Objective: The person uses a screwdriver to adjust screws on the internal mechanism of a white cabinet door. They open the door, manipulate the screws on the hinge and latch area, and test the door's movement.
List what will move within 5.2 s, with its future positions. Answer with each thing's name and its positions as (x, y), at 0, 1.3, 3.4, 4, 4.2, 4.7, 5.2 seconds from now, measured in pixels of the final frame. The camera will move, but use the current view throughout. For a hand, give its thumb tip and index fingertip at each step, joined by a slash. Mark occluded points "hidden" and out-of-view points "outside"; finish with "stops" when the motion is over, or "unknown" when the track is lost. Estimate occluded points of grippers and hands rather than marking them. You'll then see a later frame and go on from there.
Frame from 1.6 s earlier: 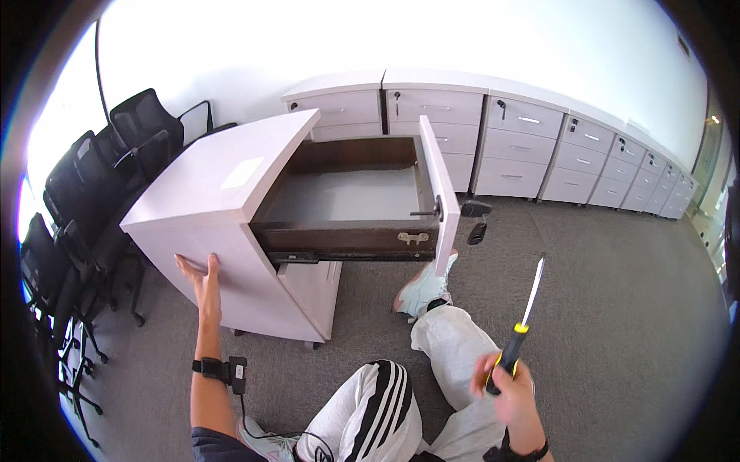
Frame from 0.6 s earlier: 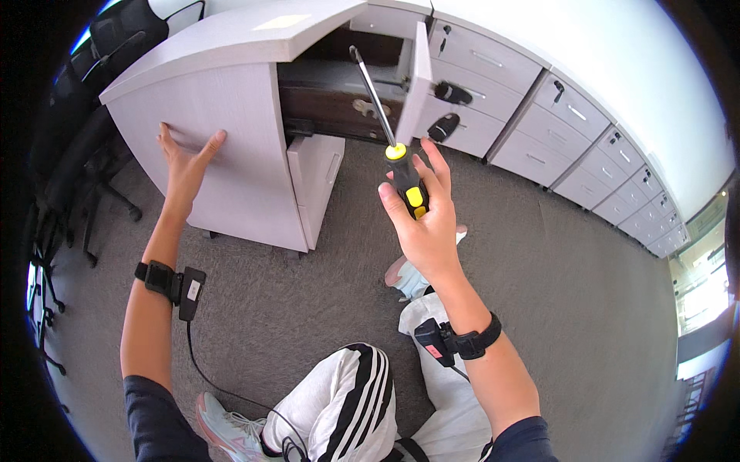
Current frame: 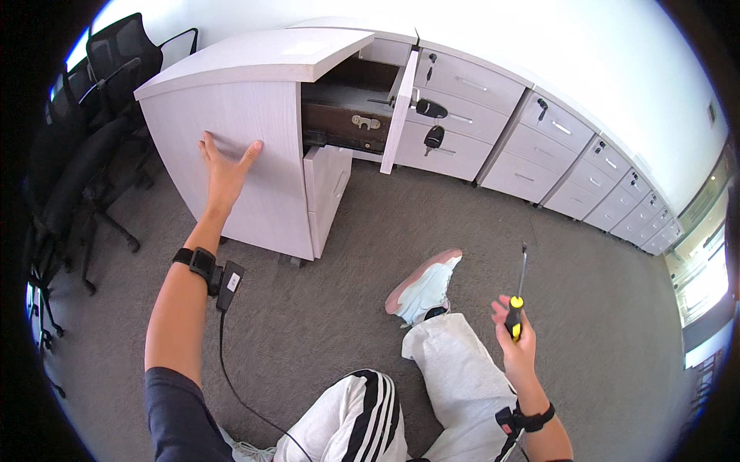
black and yellow screwdriver: (516, 305) outside (679, 136) (453, 109) (490, 168) (463, 181) (463, 168)
white-fronted wooden drawer: (358, 106) (358, 106) (358, 106) (390, 68) (392, 70) (408, 78) (408, 78)
left hand: (258, 141)/(203, 134) (359, 456)/(365, 449) outside (395, 97)/(384, 71) (410, 104)/(396, 84) (445, 106)/(438, 87) (463, 139)/(475, 155)
right hand: (495, 323)/(504, 298) outside (661, 159)/(661, 158) (463, 129)/(441, 145) (466, 200)/(462, 199) (473, 215)/(450, 220) (459, 213)/(439, 215)

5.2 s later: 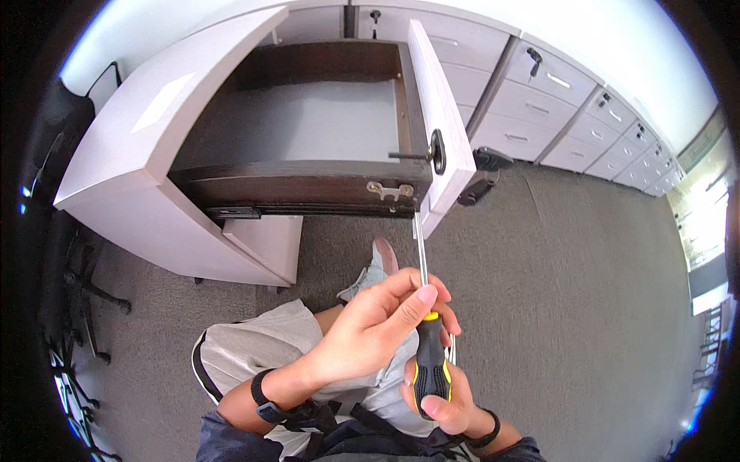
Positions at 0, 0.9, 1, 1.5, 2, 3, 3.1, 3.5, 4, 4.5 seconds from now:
black and yellow screwdriver: (429, 319) (423, 306) (423, 307) (413, 282) (418, 259) (440, 228) (439, 225) (459, 220) (465, 218) (465, 224)
left hand: (427, 288)/(447, 299) (423, 269)/(435, 289) (423, 271)/(432, 291) (413, 240)/(426, 263) (419, 215)/(431, 236) (427, 213)/(459, 227) (427, 217)/(457, 228) (446, 215)/(484, 213) (473, 227)/(488, 236) (475, 223)/(490, 240)
right hand: (419, 401)/(403, 374) (434, 394)/(390, 366) (435, 394)/(388, 368) (411, 356)/(376, 336) (420, 320)/(383, 312) (465, 276)/(406, 284) (480, 272)/(409, 291) (497, 259)/(456, 290) (467, 275)/(490, 266) (510, 279)/(477, 280)

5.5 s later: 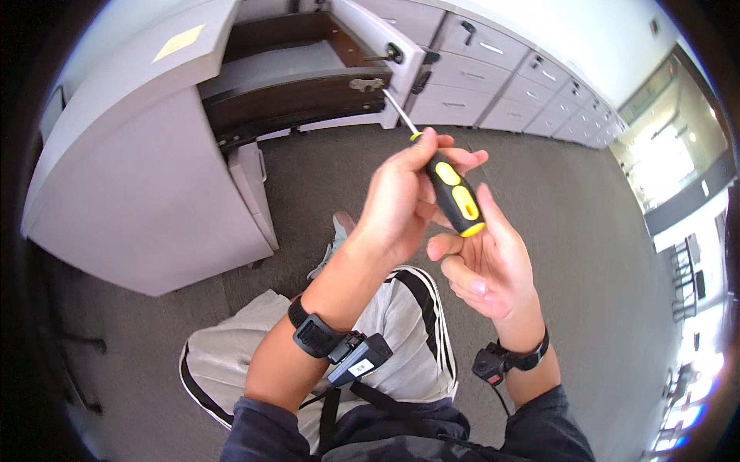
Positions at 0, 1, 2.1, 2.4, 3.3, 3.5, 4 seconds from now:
black and yellow screwdriver: (423, 144) (413, 157) (430, 146) (424, 145) (427, 152) (425, 153) (409, 165)
left hand: (423, 125)/(450, 142) (424, 138)/(452, 153) (430, 137)/(447, 138) (431, 133)/(450, 136) (363, 85)/(375, 87) (358, 88)/(373, 88) (364, 87)/(378, 87)
right hand: (494, 184)/(440, 206) (453, 232)/(438, 210) (448, 218)/(461, 181) (463, 214)/(471, 185) (451, 228)/(478, 192) (445, 236)/(479, 203) (416, 248)/(436, 225)

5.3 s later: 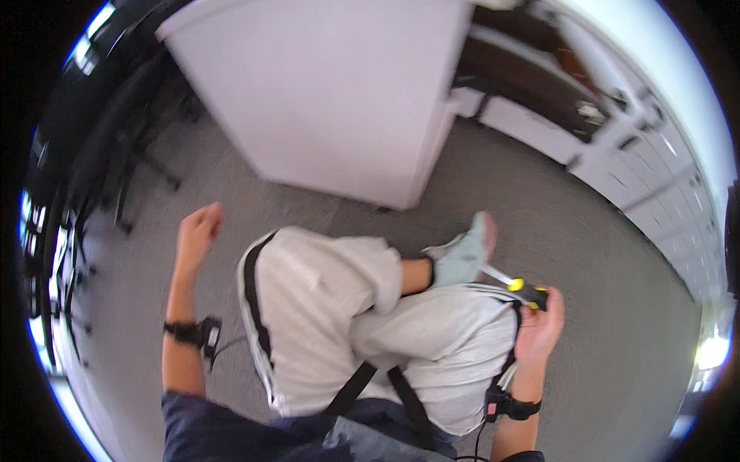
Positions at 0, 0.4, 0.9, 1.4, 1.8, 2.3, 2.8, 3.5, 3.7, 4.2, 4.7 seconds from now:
black and yellow screwdriver: (518, 286) (571, 260) (524, 322) (258, 340) (268, 343) (288, 320) (299, 333) (355, 347) (487, 324) (663, 235) (622, 202)
white-fronted wooden drawer: (538, 81) (538, 81) (538, 81) (538, 81) (538, 81) (538, 81) (538, 81) (538, 81) (538, 81) (545, 59) (543, 62)
left hand: (215, 205)/(216, 227) (246, 273)/(244, 277) (169, 233)/(187, 245) unknown
right hand: (557, 293)/(549, 286) (581, 279)/(566, 269) (571, 279)/(559, 284) (230, 359)/(239, 322) (237, 349)/(261, 333) (254, 330)/(279, 323) (262, 338)/(291, 328) (326, 349)/(344, 327) (510, 300)/(482, 301) (686, 331)/(682, 273) (638, 294)/(642, 252)

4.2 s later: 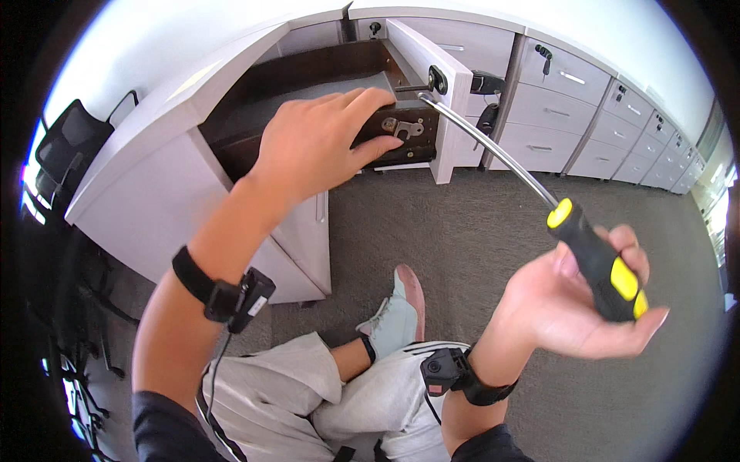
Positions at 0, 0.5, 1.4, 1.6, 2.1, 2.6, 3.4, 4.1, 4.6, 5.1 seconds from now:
black and yellow screwdriver: (564, 218) (458, 230) (399, 226) (385, 228) (390, 227) (397, 229) (378, 228) (383, 228) (406, 221) (408, 214)
white-fronted wooden drawer: (335, 104) (332, 111) (326, 117) (326, 115) (324, 115) (326, 115) (317, 117) (322, 123) stops
small metal latch plate: (402, 127) (402, 127) (393, 127) (393, 126) (390, 126) (392, 126) (379, 126) (379, 135) stops
left hand: (390, 141)/(386, 98) (384, 135)/(376, 98) (385, 136)/(375, 104) (385, 134)/(375, 102) (381, 133)/(374, 100) (382, 132)/(376, 101) (376, 133)/(366, 101) (367, 152)/(359, 107) (383, 210)/(417, 245) (416, 211)/(453, 242)
right hand: (660, 320)/(619, 252) (508, 359)/(518, 280) (361, 333)/(399, 310) (340, 320)/(361, 315) (357, 313)/(381, 313) (362, 318)/(411, 314) (332, 306)/(374, 323) (354, 295)/(363, 285) (373, 289)/(415, 254) (519, 337)/(382, 332)

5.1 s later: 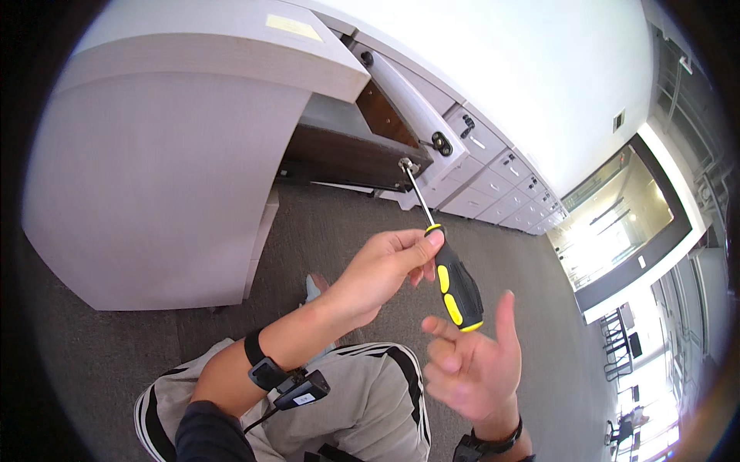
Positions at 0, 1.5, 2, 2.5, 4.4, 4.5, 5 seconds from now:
black and yellow screwdriver: (436, 234) (427, 237) (429, 235) (454, 228) stops
left hand: (438, 233)/(447, 255) (434, 231)/(434, 239) (431, 238)/(439, 235) (439, 259)/(445, 251) (452, 223)/(468, 241) (452, 223)/(468, 240) (457, 226)/(469, 241)
right hand: (510, 296)/(429, 310) (477, 285)/(425, 309) (446, 282)/(415, 301) (465, 280)/(474, 268) (493, 247)/(468, 277) (493, 245)/(468, 275) (463, 258)/(456, 290)

